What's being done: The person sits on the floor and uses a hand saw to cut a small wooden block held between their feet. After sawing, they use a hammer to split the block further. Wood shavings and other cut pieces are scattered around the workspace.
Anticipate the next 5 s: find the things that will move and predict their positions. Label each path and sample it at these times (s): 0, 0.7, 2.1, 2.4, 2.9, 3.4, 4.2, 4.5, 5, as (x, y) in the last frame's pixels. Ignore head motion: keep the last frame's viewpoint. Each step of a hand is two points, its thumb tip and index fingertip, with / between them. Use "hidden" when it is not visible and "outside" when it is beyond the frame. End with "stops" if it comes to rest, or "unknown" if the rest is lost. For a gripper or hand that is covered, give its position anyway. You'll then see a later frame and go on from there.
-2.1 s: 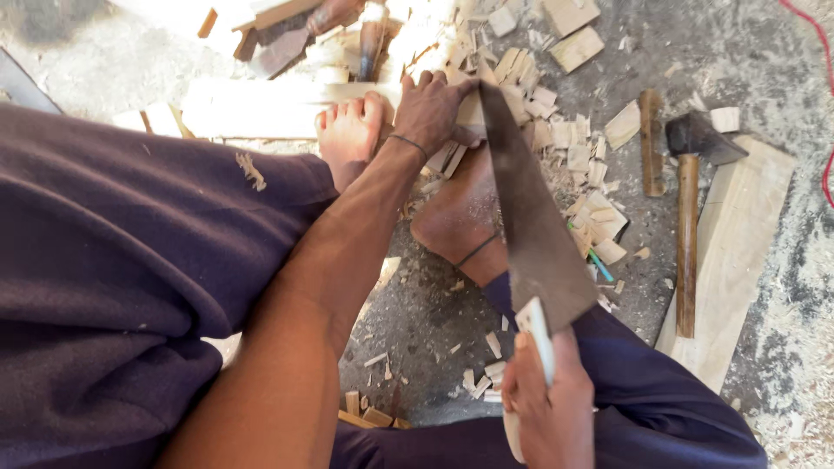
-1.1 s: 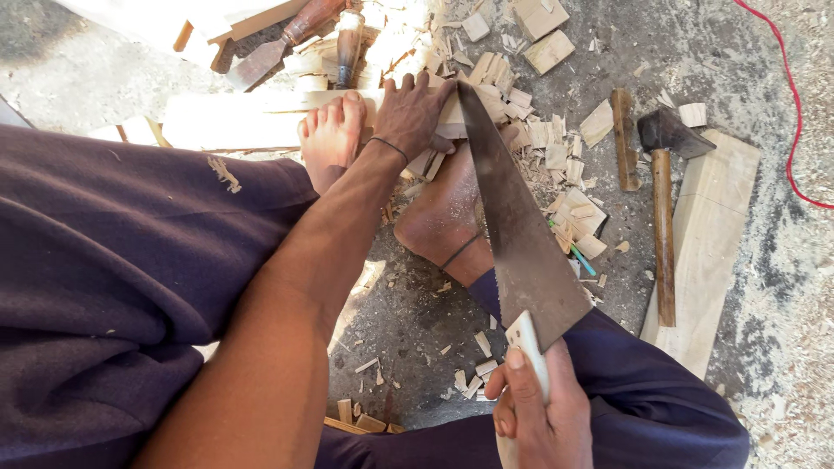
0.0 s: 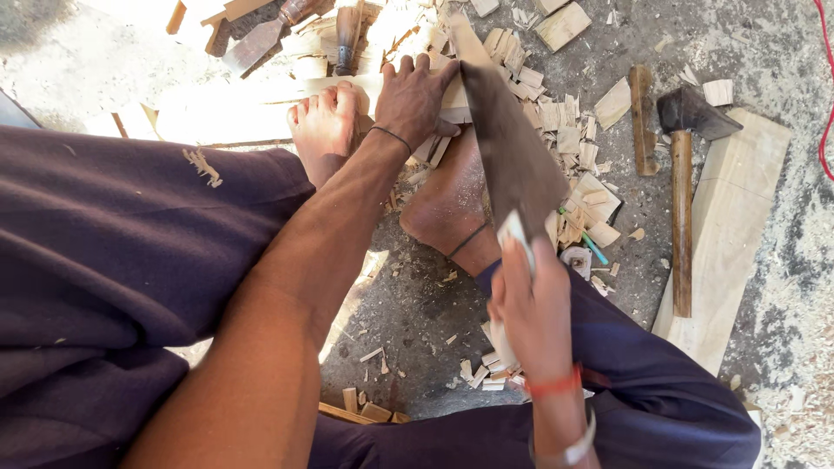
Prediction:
hand saw with white handle: (513, 169) (511, 171) (512, 184) (534, 239) (518, 195) (504, 153) (549, 262) (550, 257) (560, 279)
right hand: (508, 247)/(508, 274) (503, 263)/(490, 260) (510, 276)/(503, 272) (532, 342)/(531, 323) (517, 310)/(514, 292) (498, 245)/(496, 260) (539, 388)/(546, 348) (561, 378)/(554, 349) (561, 371)/(548, 371)

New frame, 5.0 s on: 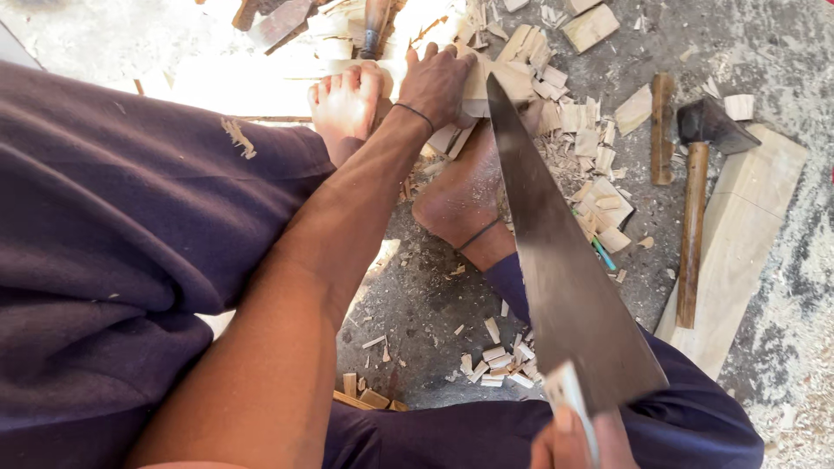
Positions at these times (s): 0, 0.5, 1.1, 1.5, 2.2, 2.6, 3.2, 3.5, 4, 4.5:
hand saw with white handle: (568, 280) (553, 251) (571, 283) (537, 197) (565, 287) (673, 299) (570, 230) (569, 246) (524, 146) (532, 186)
right hand: (563, 371)/(550, 370) (534, 341)/(538, 307) (531, 368)/(533, 333) (524, 288)/(513, 286) (570, 364)/(561, 361) (622, 407)/(610, 391) (569, 355)/(564, 322) (575, 380)/(574, 349) (516, 241)/(506, 248) (516, 288)/(522, 279)

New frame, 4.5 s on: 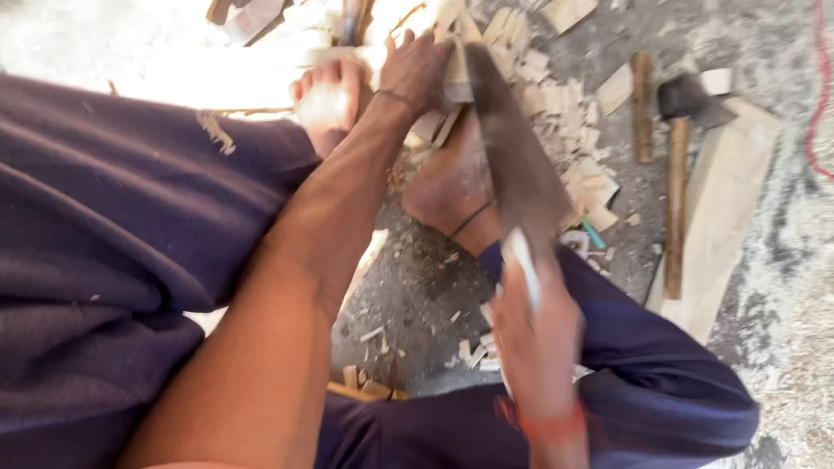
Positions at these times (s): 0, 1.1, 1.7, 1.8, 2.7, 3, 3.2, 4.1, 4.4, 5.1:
hand saw with white handle: (519, 169) (519, 167) (559, 276) (569, 278) (503, 127) (544, 251) (519, 176) (551, 223) (549, 232) (529, 205)
right hand: (509, 271)/(514, 262) (511, 250)/(505, 234) (578, 364)/(573, 353) (579, 369)/(575, 354) (491, 224)/(489, 237) (523, 308)/(520, 294) (509, 267)/(506, 265) (547, 348)/(545, 318) (546, 351)/(546, 320) (519, 328)/(525, 300)

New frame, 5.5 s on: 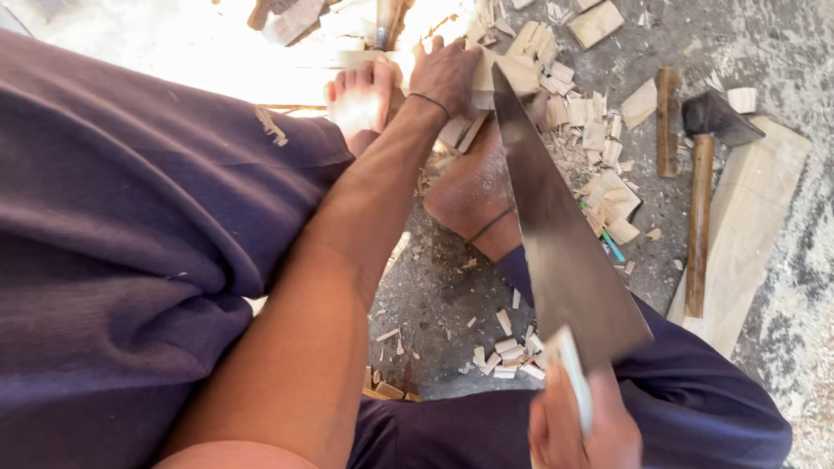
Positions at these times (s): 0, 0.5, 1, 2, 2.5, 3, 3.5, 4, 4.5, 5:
hand saw with white handle: (563, 248) (659, 263) (623, 247) (530, 131) (566, 252) (547, 204) (635, 305) (632, 276) (629, 282) (628, 271)
left hand: (466, 119)/(471, 65) (470, 111)/(462, 72) (473, 109)/(470, 71) (464, 123)/(470, 55) (466, 117)/(470, 62) (469, 123)/(473, 77) (469, 114)/(468, 73) (467, 109)/(470, 51) (454, 107)/(441, 71) (462, 112)/(458, 44)
right hand: (544, 376)/(569, 342) (637, 407)/(629, 385) (596, 385)/(600, 354) (520, 215)/(514, 229) (553, 380)/(559, 345) (534, 302)/(528, 292) (648, 412)/(644, 383) (601, 434)/(618, 405) (604, 389)/(615, 368) (601, 391)/(603, 359)

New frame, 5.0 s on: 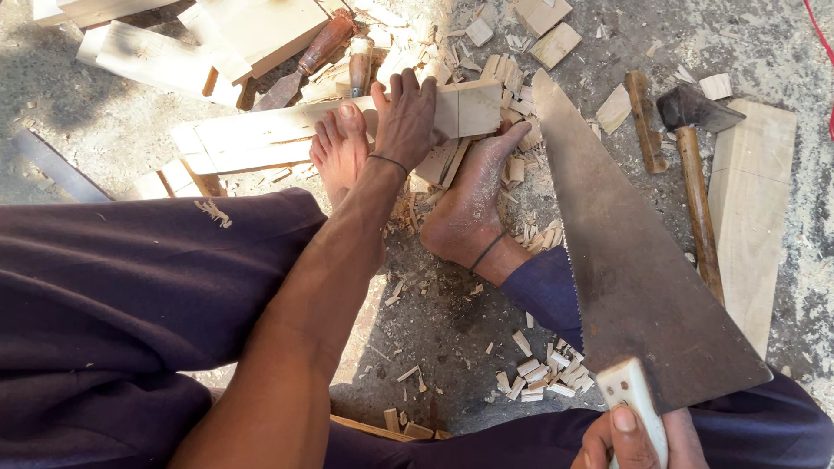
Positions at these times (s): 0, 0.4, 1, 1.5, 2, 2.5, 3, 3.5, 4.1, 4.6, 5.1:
hand saw with white handle: (632, 274) (632, 276) (601, 267) (558, 254) (564, 249) (563, 268) (519, 222) (490, 193) (671, 311) (806, 347) (654, 157)
long wooden beam with mortise: (339, 126) (340, 136) (336, 127) (343, 135) (343, 135) (350, 134) (349, 132) (349, 132) (350, 129) (373, 72) outside
left hand: (446, 146)/(430, 87) (441, 138)/(431, 101) (440, 109)/(439, 78) (463, 148)/(456, 84) (459, 164)/(448, 93) (457, 157)/(446, 103) (458, 159)/(448, 102) (455, 155)/(450, 104) (455, 155)/(451, 97) unknown
right hand: (629, 402)/(627, 368) (627, 397)/(632, 366) (603, 397)/(601, 366) (559, 368)/(558, 338) (584, 373)/(584, 338) (591, 391)/(595, 351) (546, 327)/(544, 311) (516, 282)/(516, 289) (644, 440)/(636, 434) (790, 422)/(740, 410) (683, 204)/(649, 204)

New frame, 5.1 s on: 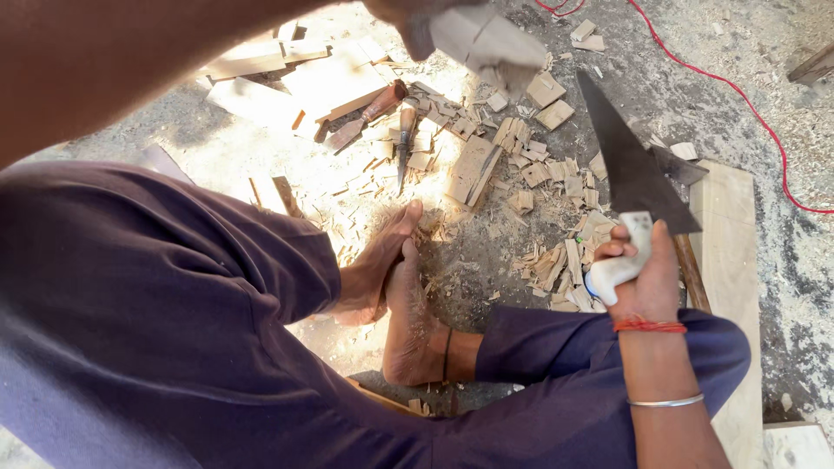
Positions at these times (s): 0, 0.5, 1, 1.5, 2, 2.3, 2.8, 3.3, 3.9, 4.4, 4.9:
hand saw with white handle: (632, 176) (599, 226) (560, 179) stops
long wooden beam with mortise: (469, 33) (350, 118) (284, 207) (278, 205) (274, 212) (273, 211) (278, 208) (300, 199) (293, 212) (282, 196) (320, 157)
wide chisel with reddish handle: (365, 117) (365, 117) (365, 117) (365, 117) (385, 111) (405, 118) (482, 105) (508, 120) stops
narrow chisel with brown handle: (405, 143) (405, 143) (405, 143) (433, 123) (419, 118) (429, 119) (498, 98) (492, 120) stops
flat wooden board with tenons: (349, 94) (349, 94) (349, 94) (349, 94) (349, 94) (349, 94) (349, 94) (349, 94) (358, 88) (382, 147) (379, 142)
short wooden support block: (472, 171) (472, 171) (472, 171) (472, 171) (472, 171) (472, 171) (472, 171) (472, 171) (472, 171) (472, 171) (446, 198)
left hand: (409, 84)/(459, 30) (415, 164)/(433, 133) (370, 248)/(382, 231) (370, 253)/(385, 225) (367, 262)/(382, 227) (369, 257)/(382, 223) (374, 242)/(393, 213) (380, 236)/(405, 209) (365, 264)/(388, 237) (352, 253)/(386, 231) (412, 180)/(427, 175)
right hand: (663, 225)/(636, 226) (621, 285)/(636, 284) (426, 168)/(433, 165) (430, 126)/(434, 134) (389, 129)/(422, 132) (404, 133)/(435, 129) (499, 114)/(502, 108) (434, 139)/(432, 117) (341, 127)/(313, 114) (387, 204)/(366, 178) (446, 234)/(467, 200)

